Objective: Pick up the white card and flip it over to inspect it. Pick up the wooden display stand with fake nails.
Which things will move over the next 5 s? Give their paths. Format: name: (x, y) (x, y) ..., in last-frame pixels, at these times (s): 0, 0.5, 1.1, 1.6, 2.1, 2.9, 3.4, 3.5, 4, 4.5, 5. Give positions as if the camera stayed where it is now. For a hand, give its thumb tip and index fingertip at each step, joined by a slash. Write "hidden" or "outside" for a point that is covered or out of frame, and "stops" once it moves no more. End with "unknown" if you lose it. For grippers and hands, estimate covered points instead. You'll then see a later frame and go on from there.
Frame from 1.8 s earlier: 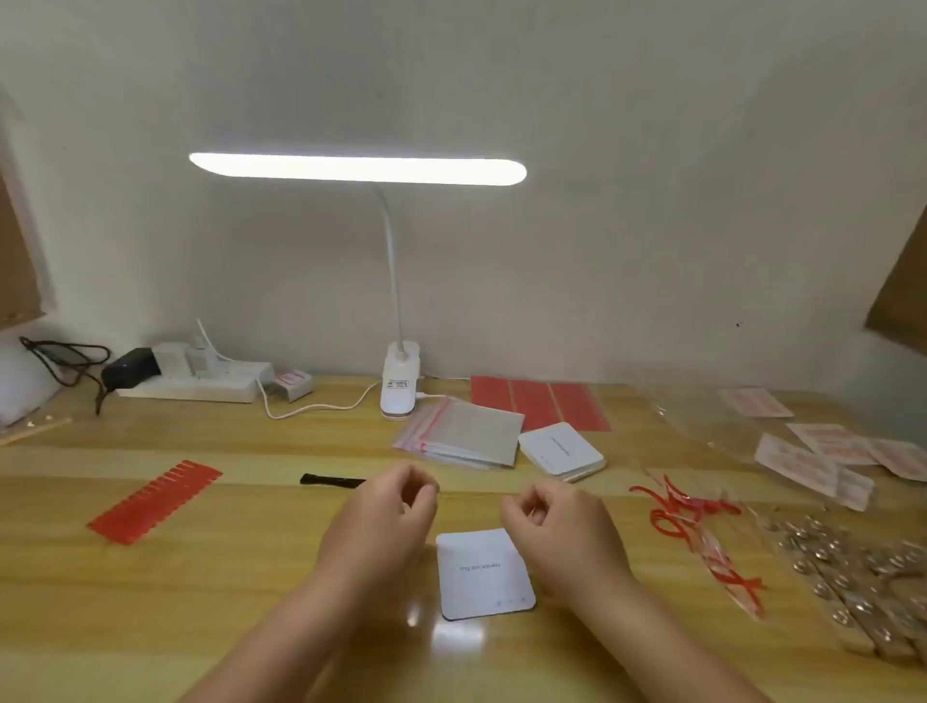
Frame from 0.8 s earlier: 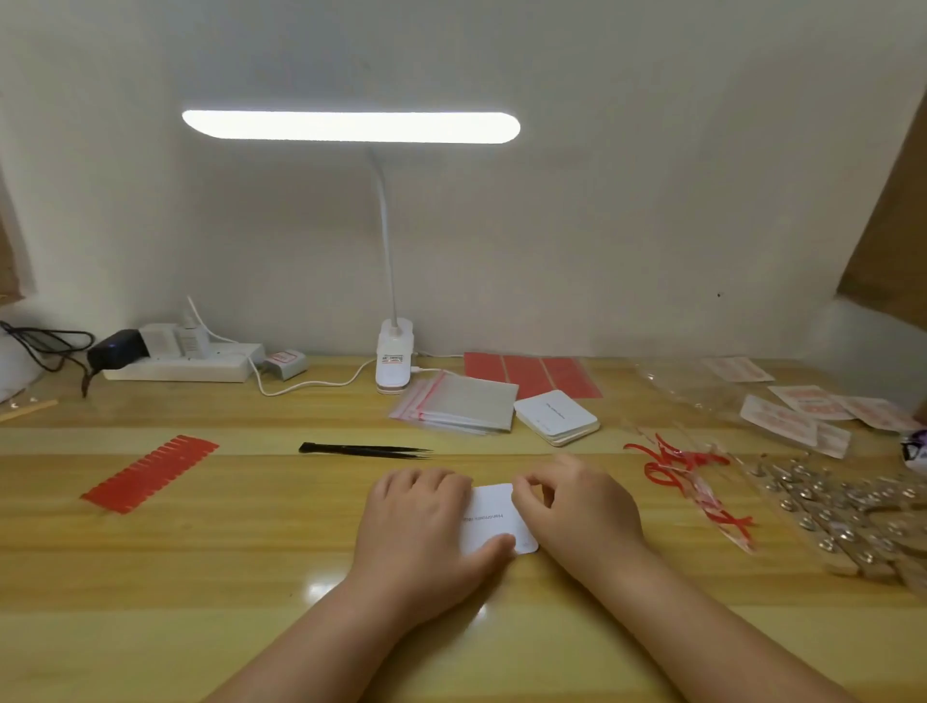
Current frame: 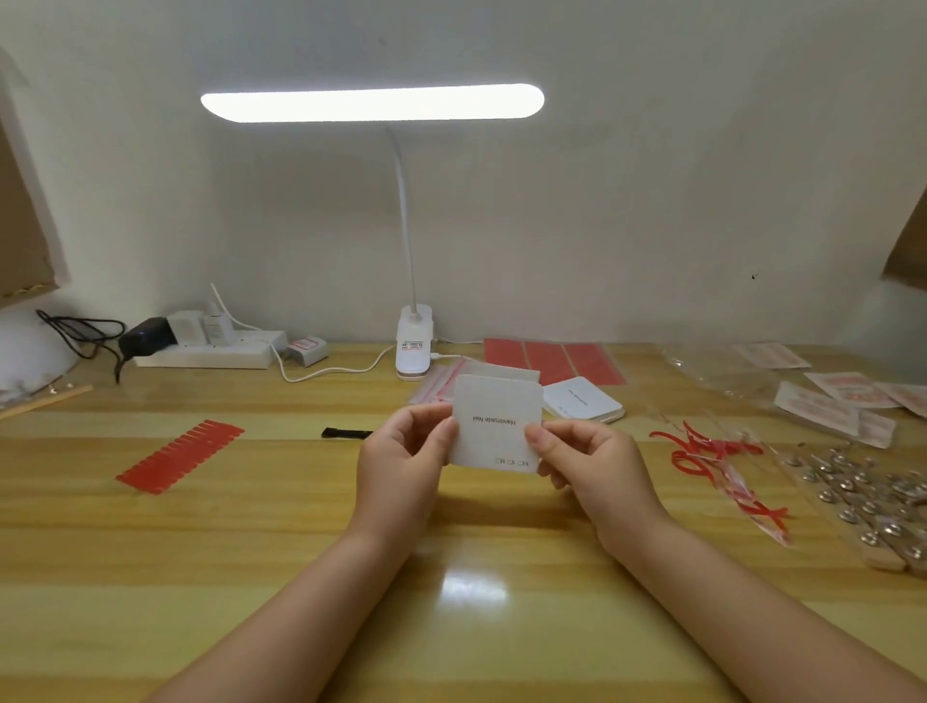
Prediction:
white Handmade Nail card: (495, 423) (489, 415) (500, 456) (497, 470) (495, 491) stops
wooden display stand with fake nails: (41, 401) (41, 401) (41, 401) (41, 401) (41, 401) (41, 401) (34, 404) (31, 406) (255, 363) (489, 413) (483, 428)
left hand: (451, 423)/(457, 410) (447, 418)/(440, 393) (465, 415)/(486, 401) (469, 453)/(440, 412) (393, 350)/(379, 338) outside outside outside (209, 383)/(168, 332) (437, 424)/(417, 365) (434, 433)/(417, 377)
right hand: (526, 429)/(521, 433) (531, 420)/(521, 416) (514, 427)/(511, 399) (510, 448)/(517, 425) (497, 413)/(503, 429) (357, 495)/(365, 497) (358, 492)/(368, 502) (359, 488)/(370, 499) (382, 436)/(389, 457) (520, 419)/(536, 379) (522, 427)/(533, 409)

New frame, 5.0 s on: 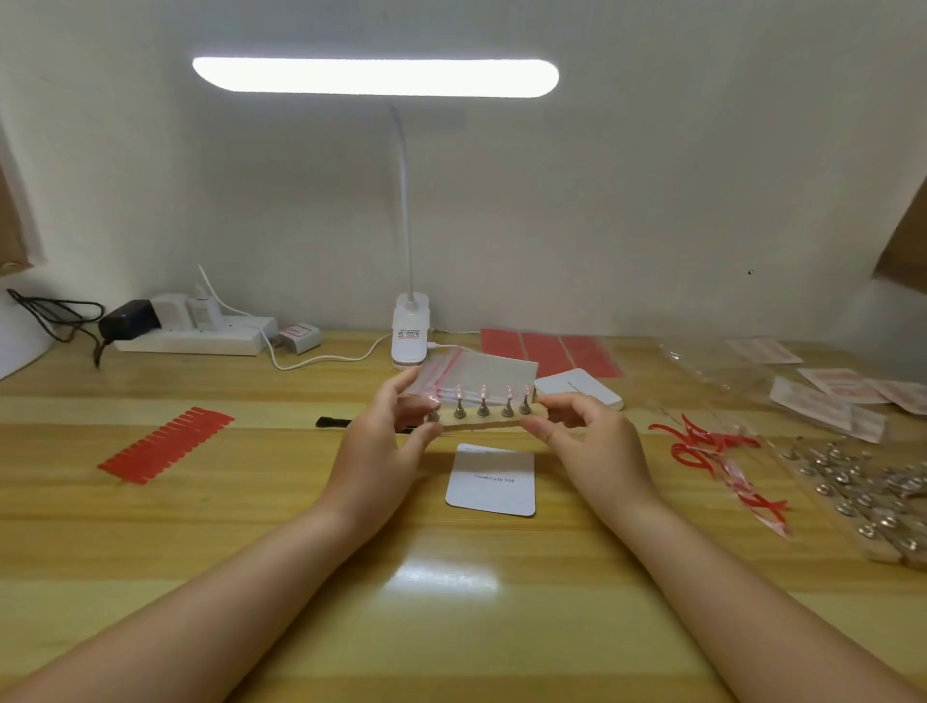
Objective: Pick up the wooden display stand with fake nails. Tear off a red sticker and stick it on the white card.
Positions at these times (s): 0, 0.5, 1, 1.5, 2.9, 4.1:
wooden display stand with fake nails: (484, 419) (490, 437) (495, 433) (501, 430) (486, 450) (505, 446)
sheet of red sticker strips: (167, 445) (167, 445) (167, 445) (167, 445) (167, 445) (250, 310)
left hand: (435, 424)/(417, 366) (448, 437)/(429, 391) (428, 431)/(416, 380) (469, 469)/(441, 471) (466, 439)/(448, 399) (260, 352)/(235, 293)
right hand: (524, 418)/(535, 400) (524, 424)/(538, 411) (533, 422)/(547, 409) (538, 420)/(555, 409) (510, 436)/(512, 452) (477, 428)/(485, 408)

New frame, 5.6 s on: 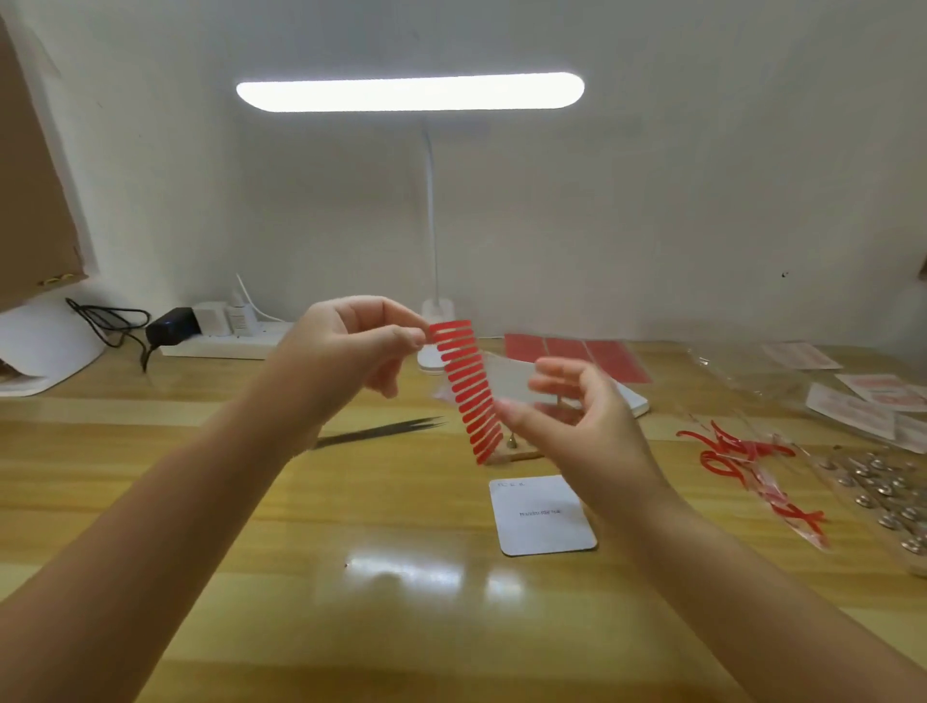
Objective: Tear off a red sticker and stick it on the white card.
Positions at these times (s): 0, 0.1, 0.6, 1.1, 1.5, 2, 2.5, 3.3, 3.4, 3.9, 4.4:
sheet of red sticker strips: (468, 388) (488, 397) (535, 428) (517, 415) (338, 472) (328, 477) (334, 464) stops
single red sticker strip: hidden hidden hidden (525, 348) (542, 355) (531, 378) (531, 381) (523, 389) (512, 405) (463, 414) (501, 412)
black tweezers: (377, 432) (377, 432) (377, 432) (377, 432) (377, 432) (374, 427) (377, 416) (359, 409) stops
left hand: (422, 341)/(430, 346) (445, 348)/(454, 354) (509, 373)/(524, 372) (469, 365)/(482, 364) (315, 407)/(325, 405) (319, 430)/(322, 431) (335, 422)/(332, 436) (485, 390)/(502, 381) (497, 393)/(512, 384) (504, 412)/(495, 415) (500, 406)/(485, 408)
right hand: (496, 402)/(527, 364) (526, 361)/(545, 338) (508, 368)/(500, 359) (545, 354)/(539, 368) (566, 351)/(556, 362) (546, 370)/(540, 379) (545, 374)/(538, 384) (536, 388)/(523, 394) (519, 399)/(515, 412) (502, 411)/(500, 420) (506, 409)/(497, 419)

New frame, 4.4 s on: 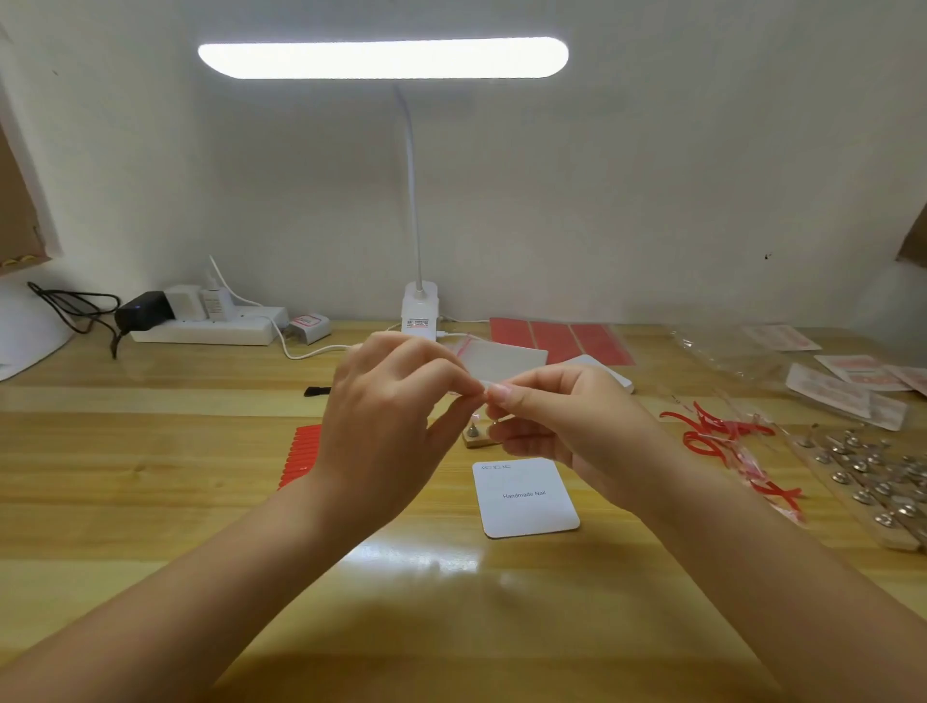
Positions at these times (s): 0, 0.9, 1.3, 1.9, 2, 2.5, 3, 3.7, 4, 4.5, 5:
white Handmade Nail card: (524, 496) (524, 496) (523, 496) (507, 458) (500, 415) (499, 351) (489, 359) (489, 363) (487, 366) (496, 382) (527, 337)
single red sticker strip: (484, 394) (477, 393) (469, 408) (430, 391) (413, 353) (477, 279) (488, 315) (494, 323) (494, 326) (510, 332) (525, 305)
left hand: (483, 388)/(468, 390) (475, 388)/(473, 399) (457, 409)/(467, 412) (458, 419)/(431, 400) (451, 385)/(416, 362) (466, 272)/(470, 293) (482, 313)/(487, 332) (496, 318)/(492, 340) (494, 320)/(488, 341) (518, 330)/(503, 345) (501, 309)/(485, 311)
right hand: (488, 391)/(480, 402) (510, 384)/(511, 403) (520, 537)/(519, 450) (490, 477)/(503, 390) (505, 409)/(513, 382) (520, 349)/(515, 343) (516, 344)/(483, 339) (493, 361)/(482, 344) (501, 365)/(482, 349) (509, 328)/(506, 366) (561, 291)/(546, 330)

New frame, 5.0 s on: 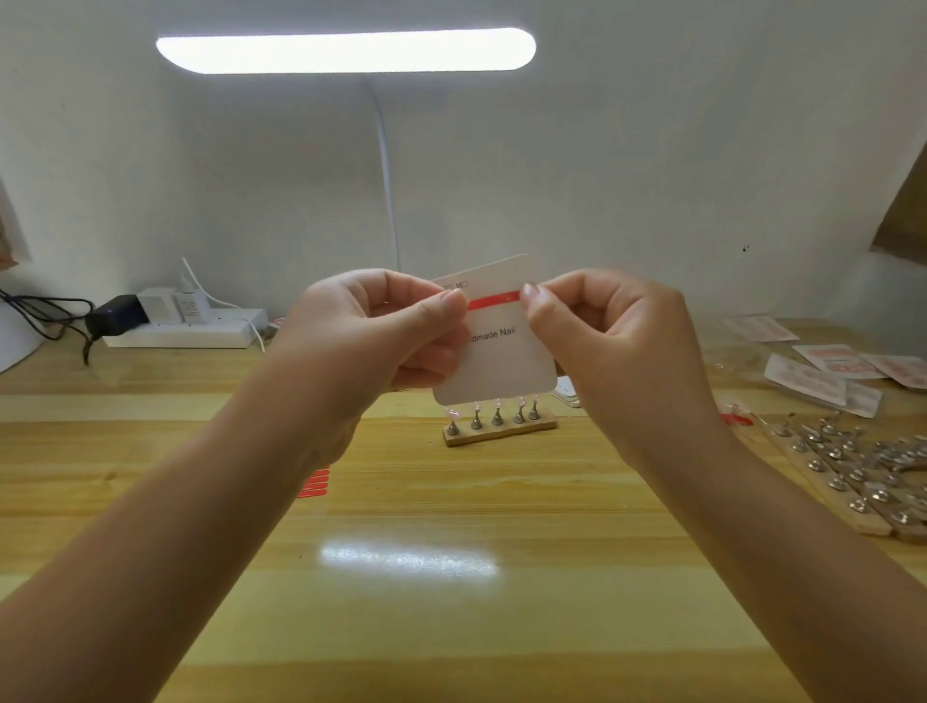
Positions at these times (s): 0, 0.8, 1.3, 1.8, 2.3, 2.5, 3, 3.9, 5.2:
white Handmade Nail card: (490, 332) (478, 333) (490, 315) (482, 324) (479, 330) (481, 325) (473, 340) (449, 347) (464, 369)
single red sticker strip: (492, 300) (477, 301) (497, 294) (482, 298) (483, 301) (486, 295) (467, 311) (458, 321) (423, 352)
left hand: (466, 305)/(454, 307) (433, 282)/(429, 293) (458, 293)/(458, 301) (438, 284)/(437, 301) (443, 285)/(424, 299) (442, 288)/(444, 304) (439, 272)/(460, 314) (436, 278)/(403, 201) (475, 331)/(476, 324)
right hand: (528, 285)/(514, 324) (524, 296)/(505, 320) (544, 280)/(523, 300) (530, 288)/(508, 316) (525, 296)/(500, 317) (532, 292)/(516, 312) (503, 309)/(492, 319) (480, 350)/(473, 323) (486, 363)/(467, 333)

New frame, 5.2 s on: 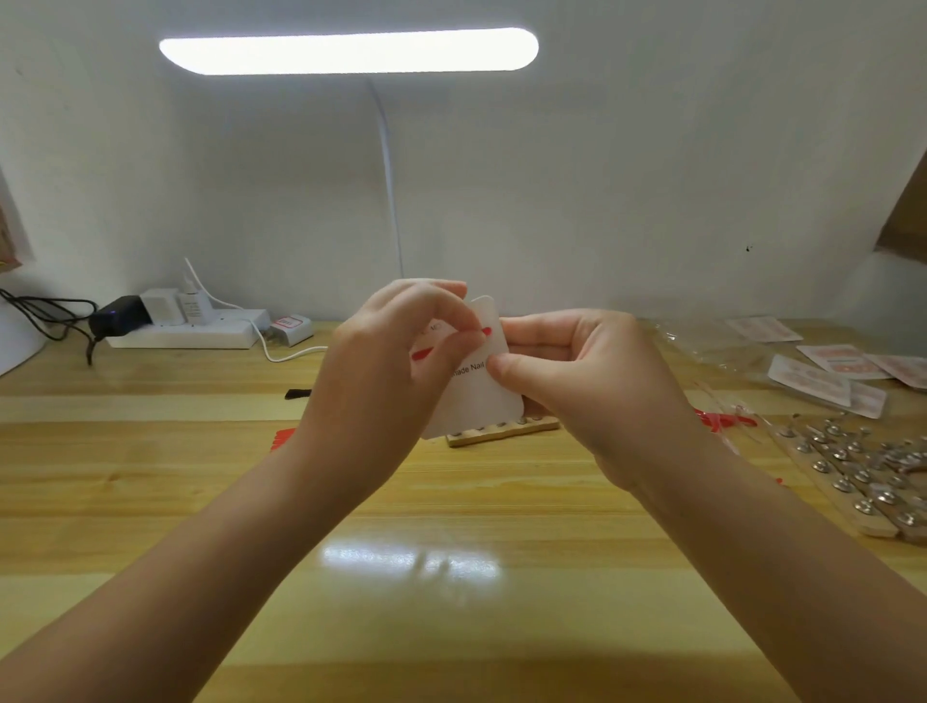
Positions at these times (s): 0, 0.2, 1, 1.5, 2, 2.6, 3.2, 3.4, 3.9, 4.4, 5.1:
white Handmade Nail card: (466, 370) (464, 371) (471, 378) (470, 385) (476, 391) (470, 385) (469, 383) (464, 377) (476, 355) (492, 367) (490, 479)
single red sticker strip: (426, 352) (421, 355) (439, 356) (422, 374) (451, 357) (483, 339) (444, 352) (431, 356) (442, 322) (412, 304) (494, 377)
left hand: (478, 331)/(479, 324) (473, 333)/(476, 331) (463, 343)/(469, 336) (458, 338)/(466, 335) (479, 350)/(485, 318) (473, 342)/(467, 338) (478, 333)/(476, 330) (465, 330)/(457, 329) (396, 277)/(395, 284) (396, 292)/(393, 295) (477, 377)/(474, 376)
right hand: (489, 364)/(470, 333) (485, 366)/(460, 330) (485, 367)/(464, 341) (487, 370)/(456, 353) (476, 362)/(464, 353) (490, 372)/(472, 347) (485, 365)/(470, 346) (489, 370)/(469, 346) (508, 351)/(502, 328) (525, 370)/(514, 350) (511, 474)/(539, 403)

